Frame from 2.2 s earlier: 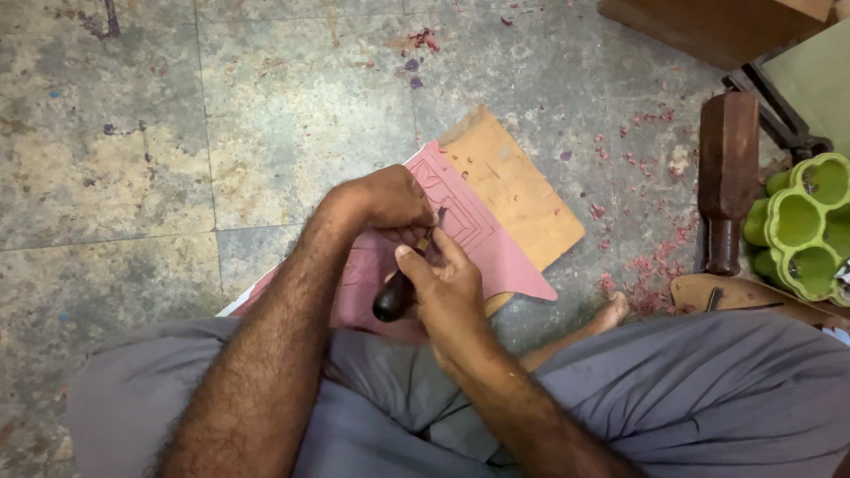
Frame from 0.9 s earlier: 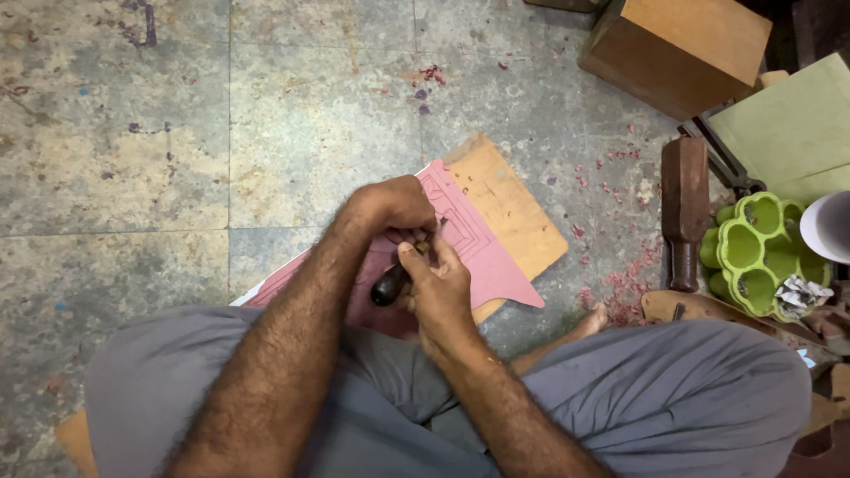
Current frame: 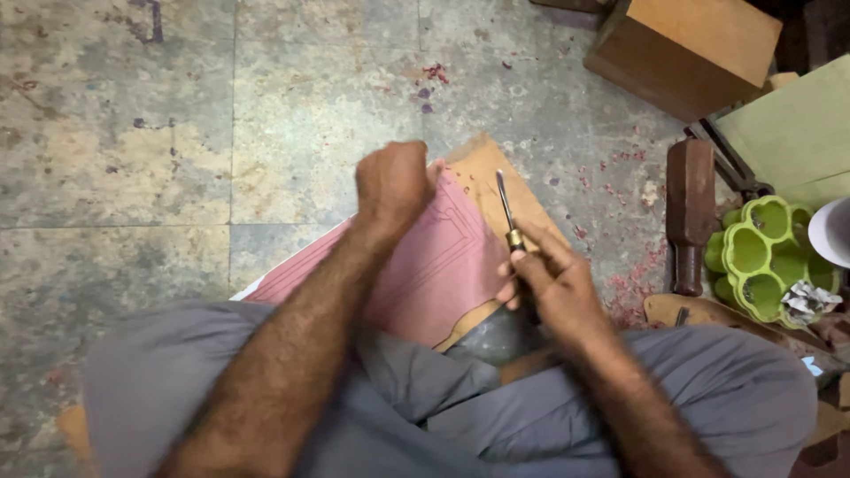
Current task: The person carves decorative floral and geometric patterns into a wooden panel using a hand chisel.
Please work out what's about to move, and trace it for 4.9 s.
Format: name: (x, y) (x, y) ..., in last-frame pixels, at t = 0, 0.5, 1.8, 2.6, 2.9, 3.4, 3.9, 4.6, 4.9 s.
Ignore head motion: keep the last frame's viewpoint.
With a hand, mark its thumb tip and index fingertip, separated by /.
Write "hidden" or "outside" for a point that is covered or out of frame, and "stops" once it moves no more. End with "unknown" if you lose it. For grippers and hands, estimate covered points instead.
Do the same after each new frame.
hand chisel with dark wooden handle: (515, 242) (493, 220) (487, 237) (469, 248) (473, 245) (490, 236) (478, 244) (475, 250) (465, 255)
left hand: (444, 165)/(420, 169) (474, 255)/(471, 276) (457, 229)/(478, 247) (445, 234)/(463, 255) (447, 233)/(464, 253) (397, 205)/(380, 219) (444, 230)/(455, 250) (445, 235)/(453, 256) (438, 236)/(449, 258)
right hand: (516, 256)/(512, 220) (507, 234)/(489, 218) (502, 242)/(488, 234) (476, 251)/(467, 242) (478, 248)/(459, 235) (491, 243)/(471, 228) (478, 244)/(457, 231) (478, 252)/(458, 244) (470, 262)/(450, 251)

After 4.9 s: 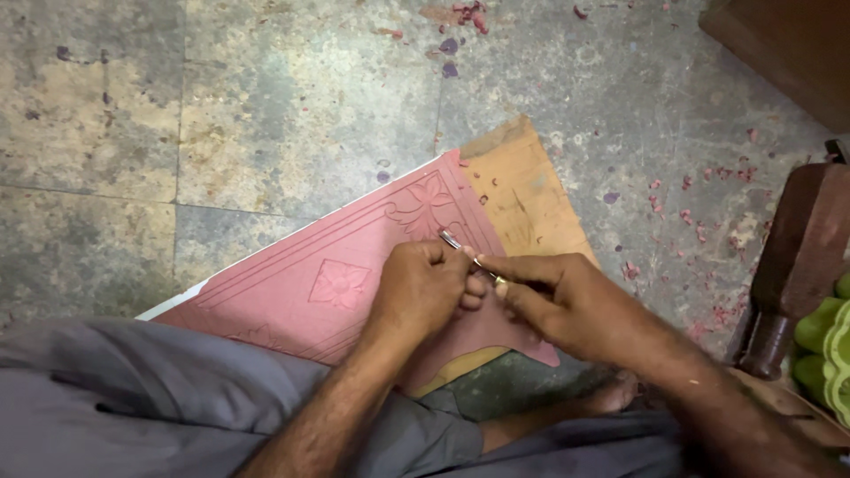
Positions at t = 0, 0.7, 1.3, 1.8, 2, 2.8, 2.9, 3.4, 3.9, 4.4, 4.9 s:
hand chisel with dark wooden handle: (499, 280) (510, 276) (500, 279) (487, 242) (513, 254) (503, 272) (497, 272) (533, 252) (527, 276) (512, 280) (506, 276)
left hand: (469, 247)/(477, 277) (474, 249)/(485, 272) (472, 245)/(479, 276) (456, 235)/(474, 271) (471, 251)/(483, 276) (471, 244)/(477, 271) (467, 245)/(475, 270) (439, 226)/(435, 231) (461, 249)/(421, 227) (474, 249)/(475, 265) (469, 245)/(470, 262)
right hand: (503, 295)/(481, 267) (513, 284)/(490, 255) (505, 291)/(476, 254) (492, 257)/(473, 223) (517, 260)/(497, 231) (500, 281)/(473, 257) (499, 284)/(471, 253) (533, 264)/(514, 226) (525, 286)/(499, 252) (513, 283)/(483, 254) (500, 281)/(472, 249)

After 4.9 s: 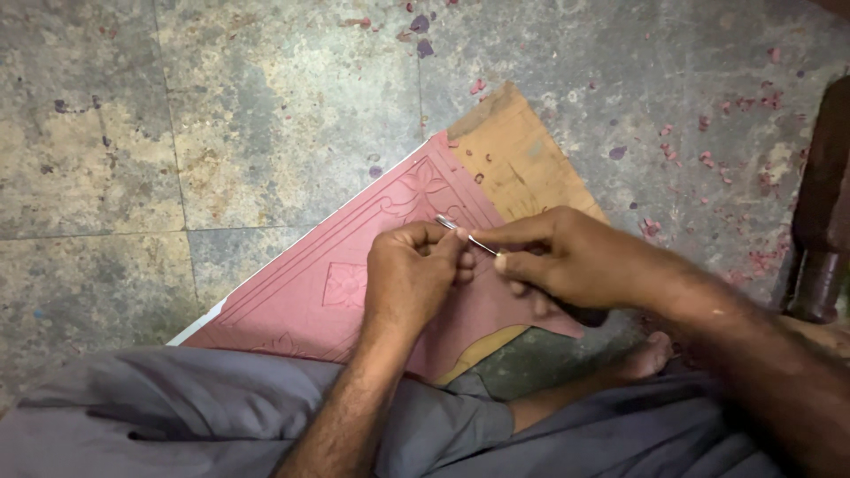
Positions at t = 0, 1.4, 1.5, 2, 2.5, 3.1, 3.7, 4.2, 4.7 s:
left hand: (462, 230)/(467, 247) (466, 232)/(470, 247) (466, 228)/(470, 245) (414, 223)/(409, 221) (464, 232)/(468, 247) (469, 233)/(470, 248) (461, 233)/(465, 247) (425, 222)/(412, 230) (456, 238)/(414, 248)
right hand: (494, 263)/(464, 234) (505, 269)/(474, 244) (504, 269)/(475, 241) (516, 265)/(487, 239) (500, 264)/(472, 239) (502, 265)/(472, 236) (490, 265)/(460, 238) (507, 256)/(479, 230) (498, 270)/(468, 242)

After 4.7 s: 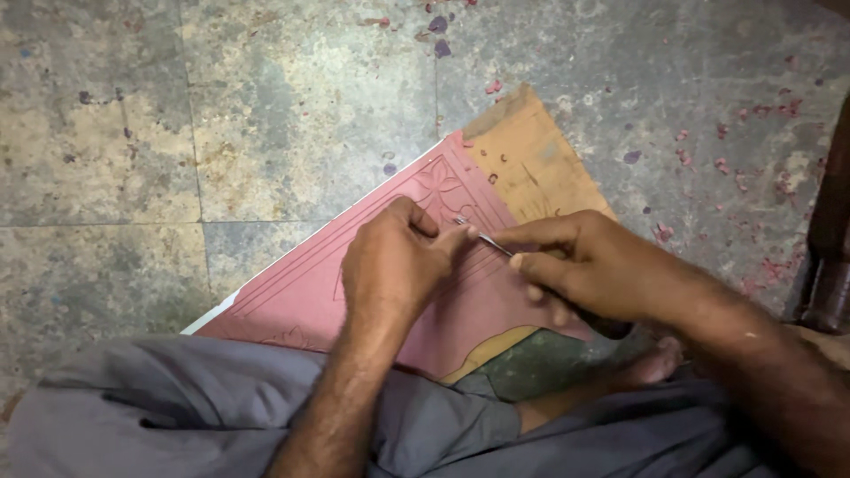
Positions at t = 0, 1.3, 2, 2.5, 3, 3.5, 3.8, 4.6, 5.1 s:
hand chisel with dark wooden handle: (518, 259) (529, 266) (519, 261) (498, 263) (510, 264) (487, 265) (495, 253) (515, 264) (507, 268)
left hand: (471, 234)/(428, 242) (426, 193)/(409, 222) (480, 241)/(444, 261) (459, 233)/(437, 255) (455, 218)/(450, 244) (463, 225)/(457, 238) (455, 215)/(456, 228) (439, 198)/(393, 149) (475, 231)/(470, 245)
right hand: (512, 267)/(483, 238) (527, 272)/(501, 243) (510, 269)/(479, 239) (488, 270)/(464, 236) (513, 273)/(481, 238) (483, 275)/(465, 241) (492, 259)/(475, 227) (511, 277)/(497, 240) (500, 279)/(484, 245)

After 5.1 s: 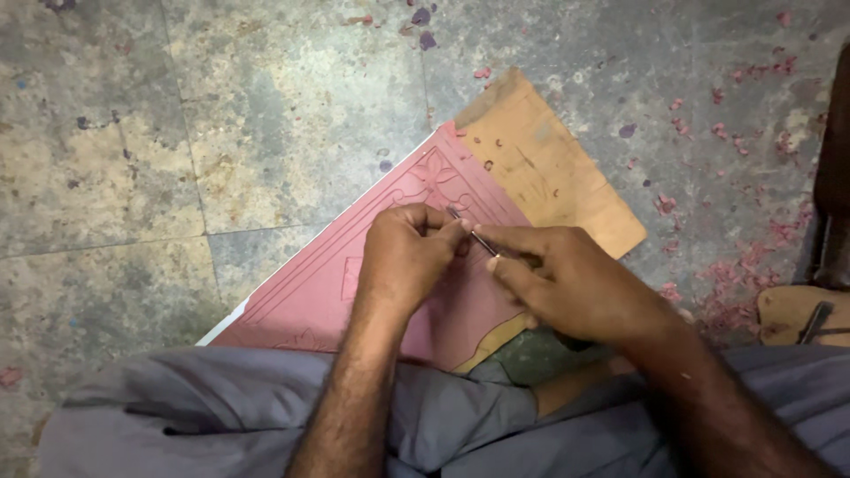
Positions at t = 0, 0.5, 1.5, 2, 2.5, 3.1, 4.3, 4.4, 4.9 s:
hand chisel with dark wooden handle: (499, 258) (483, 255) (483, 263) (481, 259) (468, 256) (472, 262) (483, 253) (481, 251) (469, 241)
left hand: (465, 224)/(461, 239) (452, 217)/(449, 234) (455, 217)/(449, 233) (456, 218)/(449, 230) (450, 211)/(446, 225) (445, 221)/(444, 230) (457, 215)/(455, 227) (456, 216)/(455, 227) (444, 203)/(443, 213)
right hand: (492, 268)/(475, 237) (473, 260)/(456, 222) (478, 270)/(470, 225) (480, 268)/(464, 232) (462, 260)/(463, 221) (466, 273)/(461, 233) (479, 262)/(471, 225) (483, 264)/(472, 230) (466, 246)/(460, 207)

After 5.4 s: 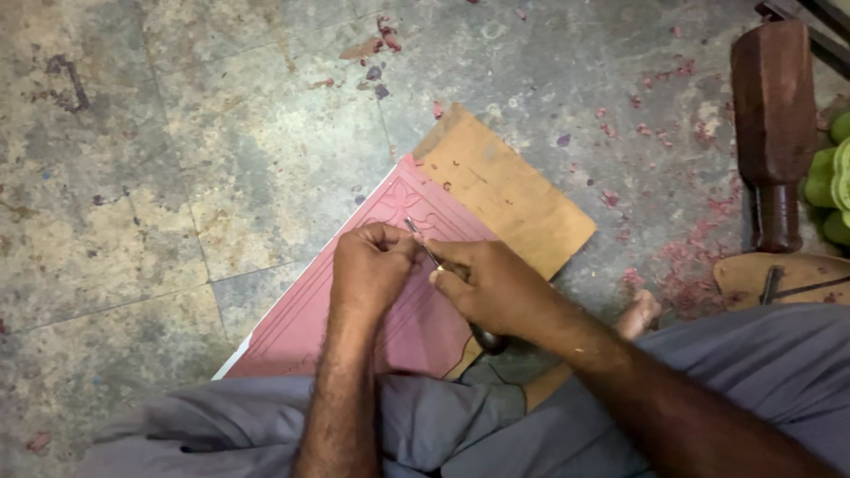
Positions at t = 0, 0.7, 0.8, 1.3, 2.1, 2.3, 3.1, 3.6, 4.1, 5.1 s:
hand chisel with dark wooden handle: (441, 268) (432, 267) (434, 266) (460, 224) (467, 268) (453, 269) (463, 266) (448, 267) (441, 267) (475, 190)
left hand: (417, 236)/(418, 246) (407, 229)/(408, 237) (413, 232)/(413, 242) (413, 231)/(418, 219) (432, 246)/(438, 260) (426, 242)/(433, 260) (433, 245)/(437, 262) (422, 235)/(426, 251) (417, 231)/(416, 246) (418, 228)/(414, 213)
right hand: (440, 281)/(431, 250) (426, 275)/(417, 234) (429, 274)/(418, 235) (454, 232)/(453, 192) (463, 277)/(444, 255) (438, 272)/(414, 246) (461, 274)/(438, 255) (434, 268)/(414, 236) (446, 281)/(436, 250) (477, 196)/(464, 166)

